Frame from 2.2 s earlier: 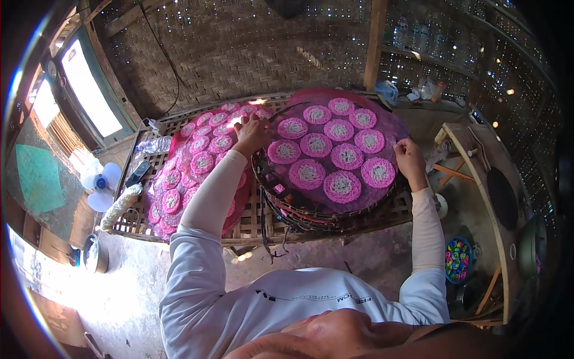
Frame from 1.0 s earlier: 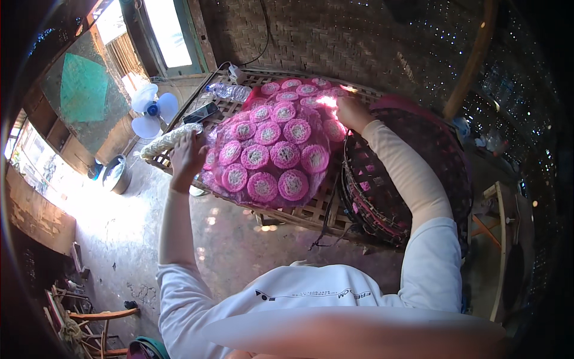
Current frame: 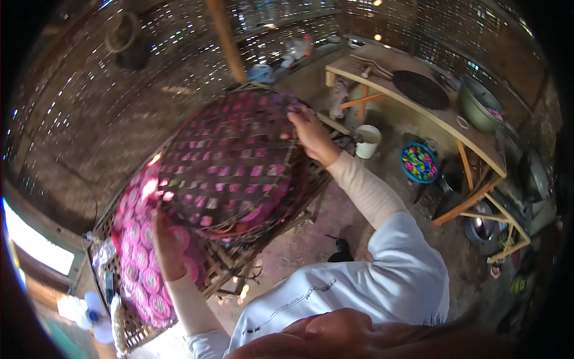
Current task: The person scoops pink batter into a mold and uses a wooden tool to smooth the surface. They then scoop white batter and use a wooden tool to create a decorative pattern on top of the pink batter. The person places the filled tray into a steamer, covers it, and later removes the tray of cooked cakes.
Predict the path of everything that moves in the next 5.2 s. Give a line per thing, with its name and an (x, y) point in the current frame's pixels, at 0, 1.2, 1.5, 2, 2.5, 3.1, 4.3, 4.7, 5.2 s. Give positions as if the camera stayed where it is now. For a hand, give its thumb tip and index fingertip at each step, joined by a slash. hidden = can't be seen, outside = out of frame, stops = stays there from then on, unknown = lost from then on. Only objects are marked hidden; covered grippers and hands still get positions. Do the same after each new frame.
round woven bamboo tray: (229, 162) (420, 91) (416, 83) stops
pink plastic mold cup: hidden (230, 121) (230, 121) (235, 108) (281, 134) (254, 134) (295, 93) (327, 127) (330, 123)
green plastic mold cup: hidden (283, 136) (283, 136) (283, 136) (280, 140) (251, 142) (293, 97) hidden hidden
light green plastic mold cup: hidden (177, 179) (177, 179) (177, 179) (176, 179) (205, 213) (292, 102) hidden hidden
right hand: (293, 109)/(288, 108) (437, 106)/(442, 116) (360, 69)/(358, 65) (239, 117)/(227, 106) (288, 146)/(267, 130) (260, 145)/(241, 129) (298, 108)/(281, 91) (332, 139)/(319, 119) (251, 111)/(248, 107)

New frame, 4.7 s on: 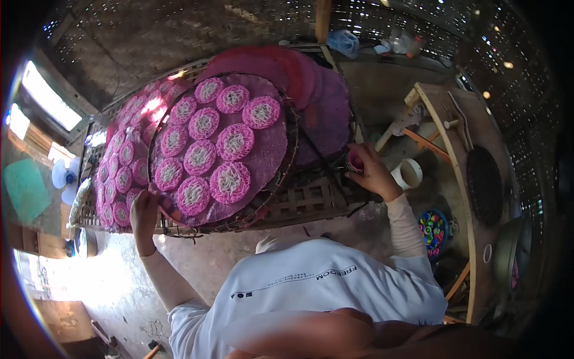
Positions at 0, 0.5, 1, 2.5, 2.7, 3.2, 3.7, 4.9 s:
purple mesh sheet with pink cakes: (220, 148) (214, 148) (213, 149) (120, 183) stops
round woven bamboo tray: (224, 153) (224, 153) (224, 153) (207, 155) (190, 148) (438, 67) (488, 184) (482, 184)
red plastic mold cup: hidden hidden hidden hidden hidden (259, 98) (259, 98) (259, 112)
left hand: (155, 193)/(153, 202) (154, 187)/(154, 193) (157, 179)/(157, 182) (157, 178)/(156, 167) (133, 168)/(142, 154) (131, 169)/(125, 159) (164, 173)/(154, 164) (196, 121)/(182, 104)
right hand: (351, 175)/(355, 145) (282, 86)/(284, 78) (271, 68)/(276, 67) (299, 105)/(307, 98) (303, 89)/(304, 82) (481, 137)/(481, 128) (489, 216)/(490, 221) (254, 125)/(250, 105)

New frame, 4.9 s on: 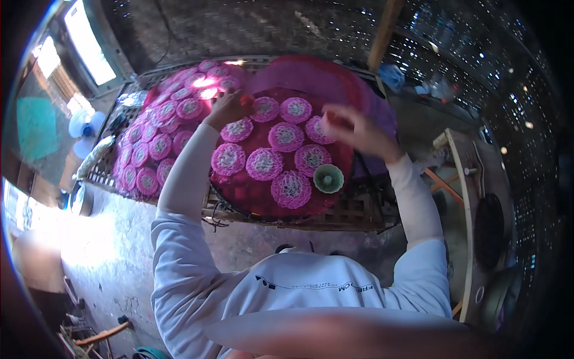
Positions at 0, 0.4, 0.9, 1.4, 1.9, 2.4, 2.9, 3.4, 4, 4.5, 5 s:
red mesh sheet with pink cakes: (278, 153) (278, 153) (278, 153) (278, 153) (278, 153) (278, 153) (282, 153) (268, 133) (166, 143) stops
round woven bamboo tray: (278, 157) (278, 157) (278, 157) (278, 157) (278, 157) (278, 157) (278, 157) (278, 157) (278, 157) (281, 153) (302, 127)
red plastic mold cup: (335, 120) (331, 195) (409, 181) stops
red plastic mold cup: (245, 101) (231, 85) (377, 177) (372, 210) stops
pale green plastic mold cup: (328, 179) (319, 184) (403, 180) (403, 180) (403, 187) hidden hidden hidden hidden hidden hidden
left hand: (257, 110)/(245, 89) (240, 91)/(237, 79) (371, 189)/(391, 153) (373, 223)/(393, 186) (201, 161)/(192, 146) (210, 149)/(206, 141) (216, 140)/(212, 138) (195, 112)/(193, 106) (116, 134)/(108, 124) (211, 174)/(204, 160) (168, 135)/(179, 123)
right hand: (329, 130)/(326, 111) (328, 201)/(328, 178) (401, 190)/(410, 168) (400, 195)/(407, 167) (408, 171)/(412, 147) (364, 145)/(361, 128) (346, 119)/(346, 112) (331, 69)/(332, 69) (214, 88)/(216, 84) (340, 124)/(349, 117) (369, 97)/(358, 90)

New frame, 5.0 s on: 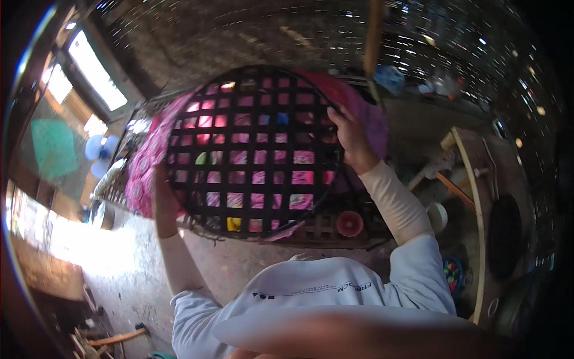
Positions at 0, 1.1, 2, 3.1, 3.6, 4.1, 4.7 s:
round woven bamboo tray: (253, 153) (504, 226) (491, 231) stops
blue plastic mold cup: (282, 118) (282, 118) (282, 107) (336, 165) (350, 215) (338, 221) (338, 221)
pink plastic mold cup: hidden (316, 175) (316, 175) (325, 171) (345, 221) (342, 228) (342, 228)
light green plastic mold cup: (206, 158) (206, 158) (202, 157) (246, 211) (218, 213) (221, 213) (306, 210)
yellow plastic mold cup: (234, 223) (234, 223) (234, 223) (249, 217) (222, 216) (225, 214) (309, 214)
left hand: (154, 170)/(164, 158) (201, 179)/(186, 165) (212, 160)/(201, 151) (255, 219)/(237, 189) (232, 218)/(211, 197) (235, 219)/(210, 195) (314, 226)/(301, 188)
right hand: (330, 107)/(321, 101) (509, 245)/(508, 254) (271, 113)/(277, 103) (332, 178)/(327, 148) (351, 231)/(339, 202) (245, 212)/(233, 199) (316, 169)/(306, 152)

